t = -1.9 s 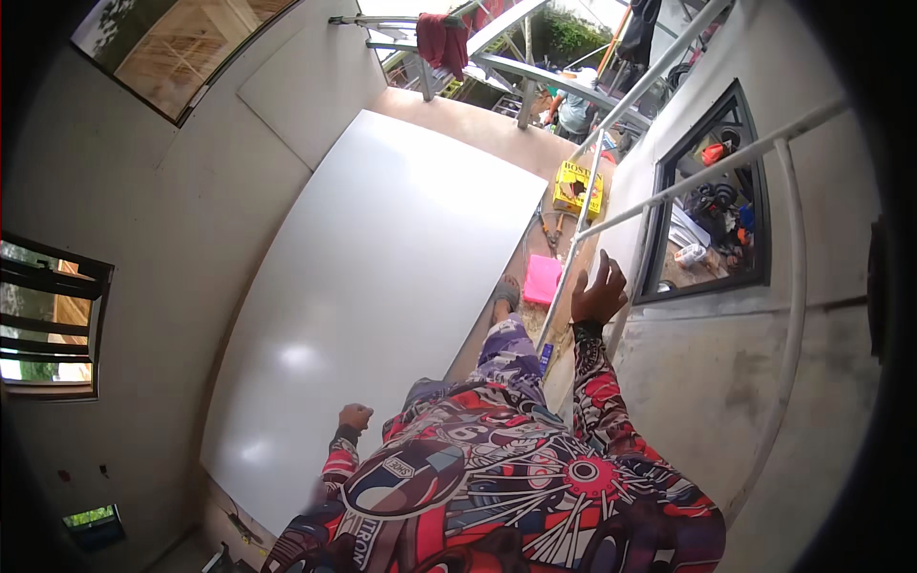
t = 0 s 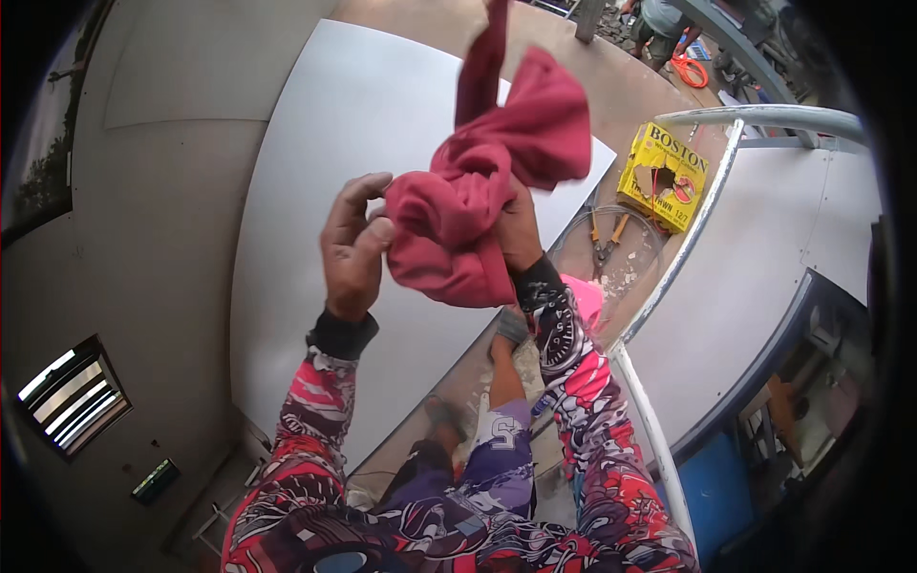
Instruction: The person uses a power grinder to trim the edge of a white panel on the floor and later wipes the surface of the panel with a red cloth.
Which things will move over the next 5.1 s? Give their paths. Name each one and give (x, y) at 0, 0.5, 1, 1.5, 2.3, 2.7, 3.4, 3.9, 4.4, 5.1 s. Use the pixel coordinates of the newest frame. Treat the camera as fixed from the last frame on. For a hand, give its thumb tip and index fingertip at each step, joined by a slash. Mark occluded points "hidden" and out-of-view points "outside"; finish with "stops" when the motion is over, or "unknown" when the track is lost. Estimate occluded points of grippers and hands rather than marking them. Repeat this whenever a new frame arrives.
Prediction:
red cloth: (470, 201) (401, 250) (389, 184) (359, 209) (409, 117) (360, 223) (415, 109) (361, 221) (357, 241) (345, 202)
left hand: (377, 232)/(369, 182) (391, 249)/(376, 239) (405, 173)/(400, 159) (373, 208)/(368, 193) (427, 102)/(428, 96) (370, 218)/(366, 202) (422, 113)/(424, 97) (378, 221)/(373, 207) (372, 247)/(367, 232) (367, 194)/(360, 180)
right hand: (472, 196)/(486, 154) (518, 228)/(514, 200) (525, 213)/(524, 176) unknown

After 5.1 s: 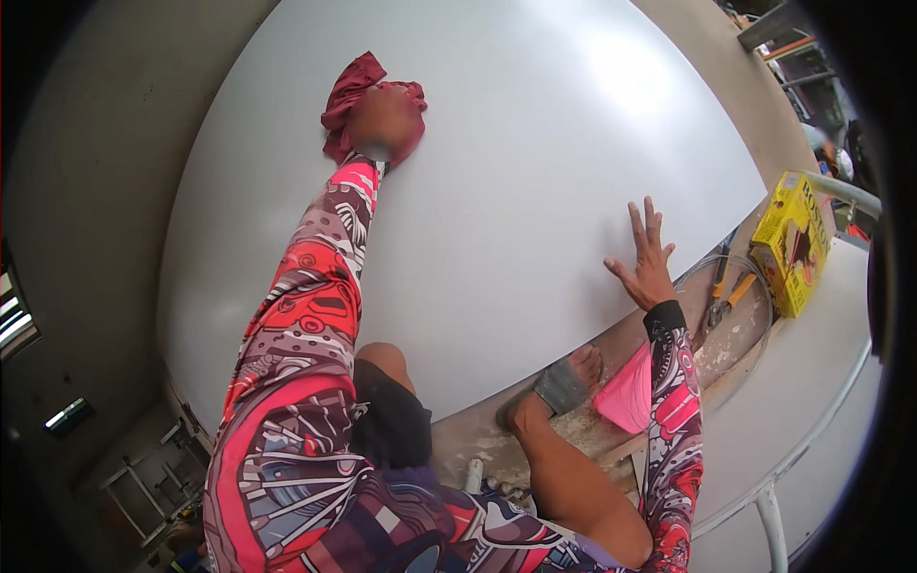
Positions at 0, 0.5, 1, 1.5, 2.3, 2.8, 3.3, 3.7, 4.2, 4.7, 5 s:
red cloth: (371, 113) (336, 170) (341, 209) (356, 245) (378, 267) (379, 267) (355, 239) (350, 242) (349, 221) (348, 225) (369, 274)
left hand: (406, 117)/(402, 92) (367, 171)/(358, 151) (371, 208)/(356, 191) (395, 260)/(367, 211) (406, 278)/(386, 242) (409, 268)/(384, 230) (379, 232)/(349, 198) (371, 234)/(340, 204) (372, 204)/(337, 180) (369, 211)/(338, 186) (390, 269)/(365, 233)
right hand: (606, 263)/(632, 207) (652, 297)/(683, 258) (657, 309)/(688, 282) (561, 307)/(575, 277) (581, 322)/(602, 296) (590, 325)/(614, 299) (590, 331)/(619, 307) (585, 342)/(614, 324) (581, 336)/(608, 320) (586, 339)/(614, 324) (599, 347)/(628, 333)

